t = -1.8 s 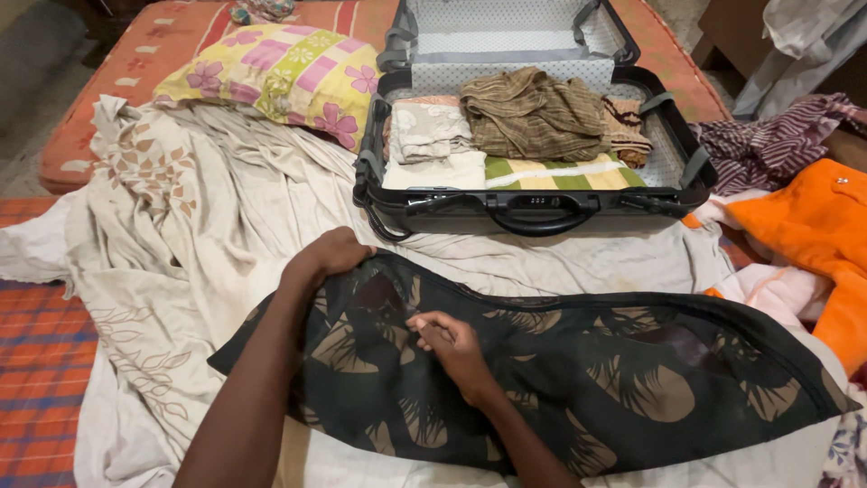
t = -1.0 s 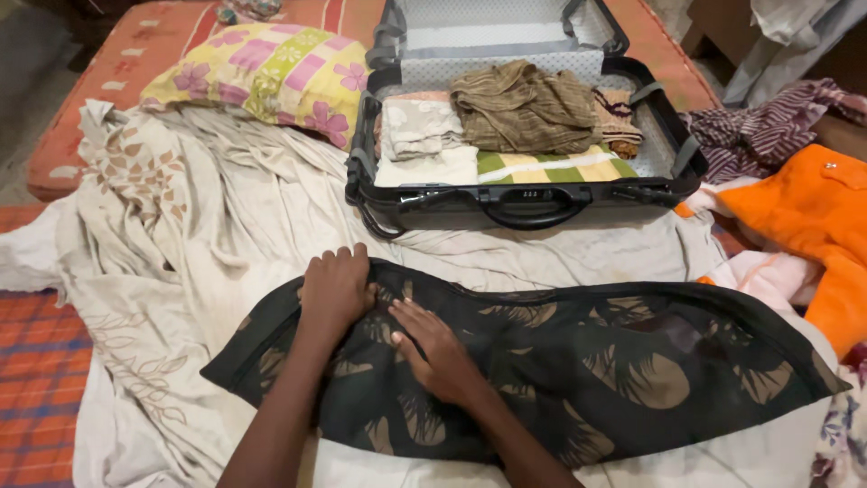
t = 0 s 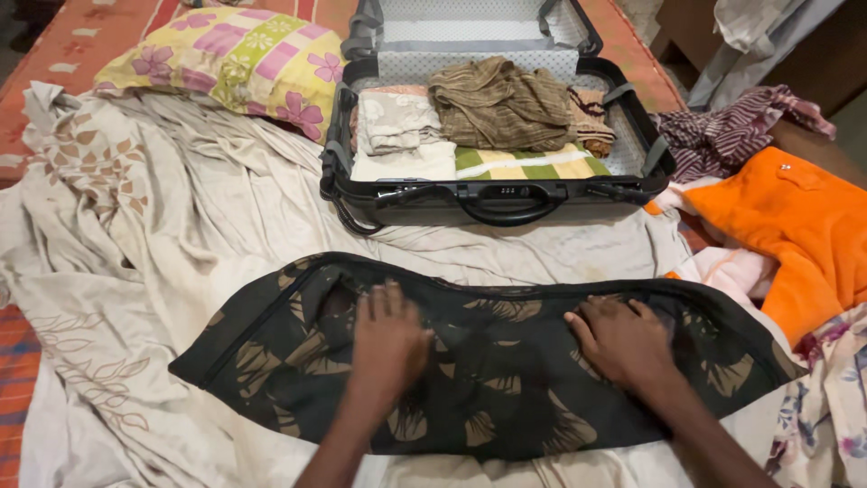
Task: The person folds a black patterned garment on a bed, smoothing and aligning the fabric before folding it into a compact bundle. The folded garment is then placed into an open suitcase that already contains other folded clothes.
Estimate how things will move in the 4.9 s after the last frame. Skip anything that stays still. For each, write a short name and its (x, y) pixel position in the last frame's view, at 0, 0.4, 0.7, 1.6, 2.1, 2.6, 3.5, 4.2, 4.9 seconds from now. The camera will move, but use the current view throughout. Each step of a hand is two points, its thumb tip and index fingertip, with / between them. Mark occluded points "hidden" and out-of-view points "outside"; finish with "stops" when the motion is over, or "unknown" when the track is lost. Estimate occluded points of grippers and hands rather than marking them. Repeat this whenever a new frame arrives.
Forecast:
black camouflage-patterned garment: (490, 363) (484, 361) (488, 363) (463, 361) (459, 363) (449, 363) (460, 365) (467, 363) (448, 362)
left hand: (431, 330)/(410, 297) (512, 370)/(488, 332) (518, 371)/(492, 331) (677, 368)/(660, 315) (676, 372)/(664, 319) (668, 349)/(663, 308) (672, 348)/(671, 299) (678, 351)/(677, 291) (586, 287)/(619, 301)
right hand: (572, 320)/(584, 306) (577, 342)/(567, 311) (631, 322)/(635, 294) (715, 309)/(720, 274) (689, 334)/(685, 311) (683, 324)/(679, 299) (722, 318)/(772, 318) (717, 331)/(742, 308) (654, 401)/(615, 335)

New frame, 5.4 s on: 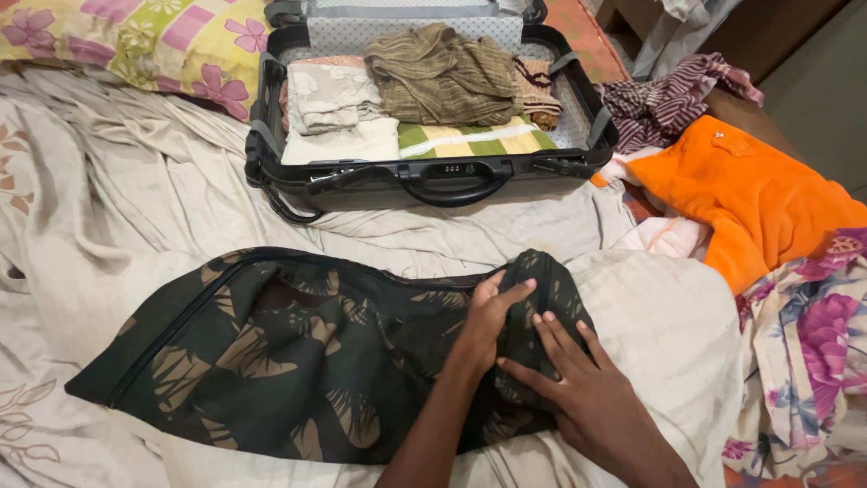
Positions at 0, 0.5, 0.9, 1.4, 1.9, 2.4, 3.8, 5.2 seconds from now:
left hand: (532, 281)/(538, 274) (521, 275)/(521, 269) (521, 274)/(506, 272) (518, 278)/(499, 258) (518, 289)/(521, 261) (517, 300)/(519, 261) (512, 302)/(509, 290) (514, 303)/(507, 282)
right hand: (556, 411)/(501, 358) (550, 418)/(498, 372) (510, 421)/(503, 366) (511, 403)/(501, 364) (523, 381)/(507, 371) (533, 305)/(549, 263) (511, 276)/(523, 279) (540, 306)/(565, 294)

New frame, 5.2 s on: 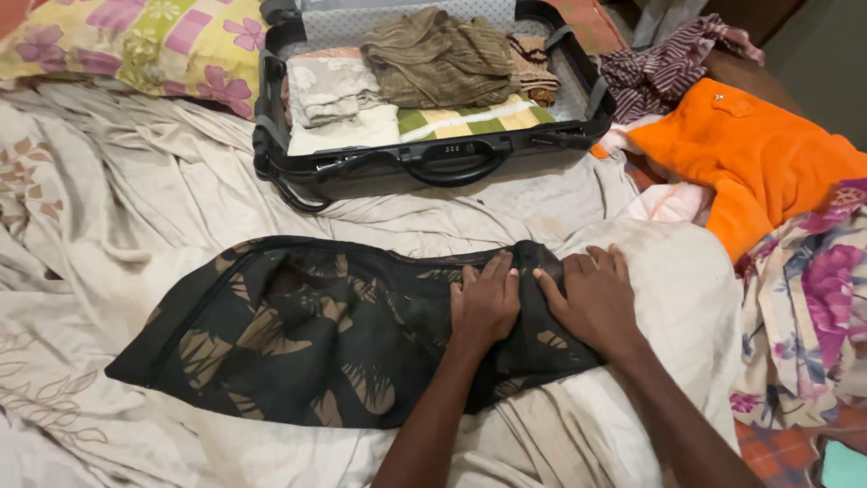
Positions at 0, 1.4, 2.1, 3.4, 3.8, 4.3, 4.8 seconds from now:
black camouflage-patterned garment: (379, 333) (372, 338) (401, 343) (415, 334) stops
left hand: (516, 276)/(509, 256) (509, 278)/(498, 258) (550, 302)/(539, 259) (356, 234)/(334, 234) (349, 246)/(332, 251) (353, 252)/(308, 249) (329, 248)/(280, 242)
right hand: (541, 277)/(567, 264) (545, 296)/(546, 258) (560, 278)/(564, 242) (418, 245)/(424, 247) (411, 258)/(434, 266) stops

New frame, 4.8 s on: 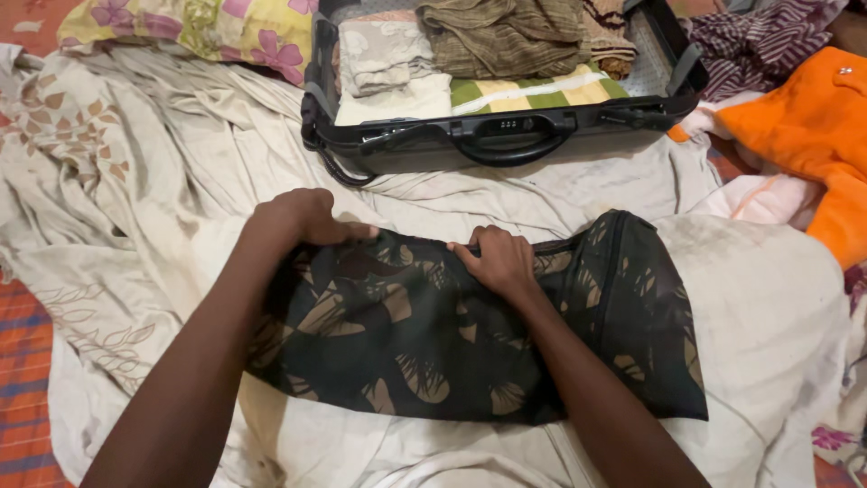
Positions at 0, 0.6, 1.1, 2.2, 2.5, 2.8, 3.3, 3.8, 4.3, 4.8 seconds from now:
left hand: (370, 231)/(323, 223) (355, 232)/(323, 230) (356, 232)/(322, 227) (342, 226)/(291, 241) (337, 225)/(293, 242) (335, 226)/(291, 244) (330, 226)/(290, 244) (336, 230)/(298, 223) (419, 411)/(402, 361) (415, 396)/(419, 360)
right hand: (451, 248)/(478, 249) (370, 347)/(387, 315) (351, 396)/(369, 363) (414, 354)/(426, 325) (418, 346)/(426, 333) (412, 350)/(419, 343) (419, 340)/(425, 331) (416, 347)/(429, 332) (440, 369)/(449, 346) (450, 402)/(453, 379)

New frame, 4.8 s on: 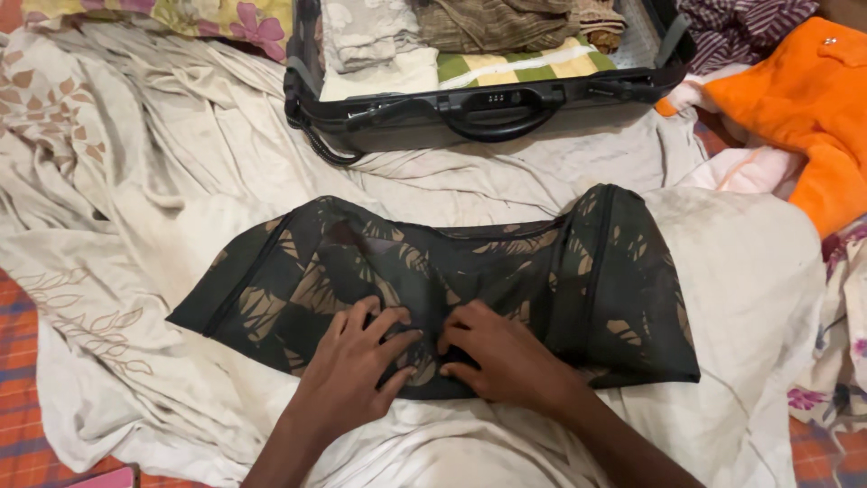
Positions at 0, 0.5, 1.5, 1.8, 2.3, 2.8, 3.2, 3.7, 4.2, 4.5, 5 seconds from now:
left hand: (410, 373)/(414, 337) (415, 367)/(414, 358) (511, 382)/(500, 346) (490, 344)/(471, 313) (482, 351)/(454, 287) (324, 243)/(283, 212) (296, 240)/(256, 238) (287, 238)/(260, 233) (292, 221)/(262, 238) (273, 225)/(241, 244) (264, 236)/(227, 248)
right hand: (445, 378)/(448, 356) (449, 384)/(462, 372) (544, 343)/(529, 338) (539, 345)/(527, 340) (527, 375)/(529, 368) (412, 261)/(405, 243) (402, 266)/(398, 249) (375, 277)/(379, 244) (369, 275)/(369, 236) (352, 293)/(354, 248) (307, 349)/(308, 274)

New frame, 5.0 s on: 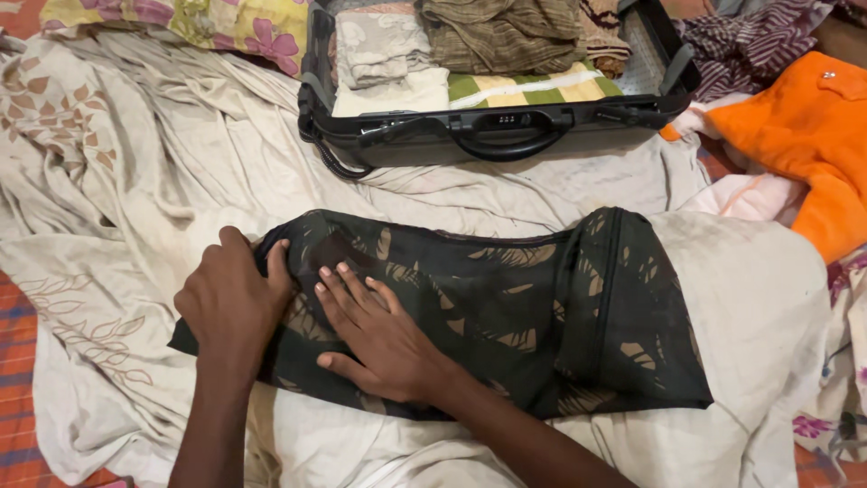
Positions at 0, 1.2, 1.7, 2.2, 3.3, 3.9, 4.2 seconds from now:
black camouflage-patterned garment: (454, 323) (459, 328) (452, 316) (459, 318) (500, 323) (503, 322) (440, 320)
left hand: (281, 245)/(244, 256) (287, 251)/(251, 247) (346, 249)/(327, 220) (349, 254)/(337, 214) (629, 382)/(599, 303) (649, 366)/(632, 297) (652, 342)/(646, 281)
right hand: (320, 360)/(323, 284) (336, 315)/(336, 258) (371, 291)/(359, 253) (418, 267)/(408, 243) (856, 301)/(833, 270) outside/(840, 279) outside/(782, 255)

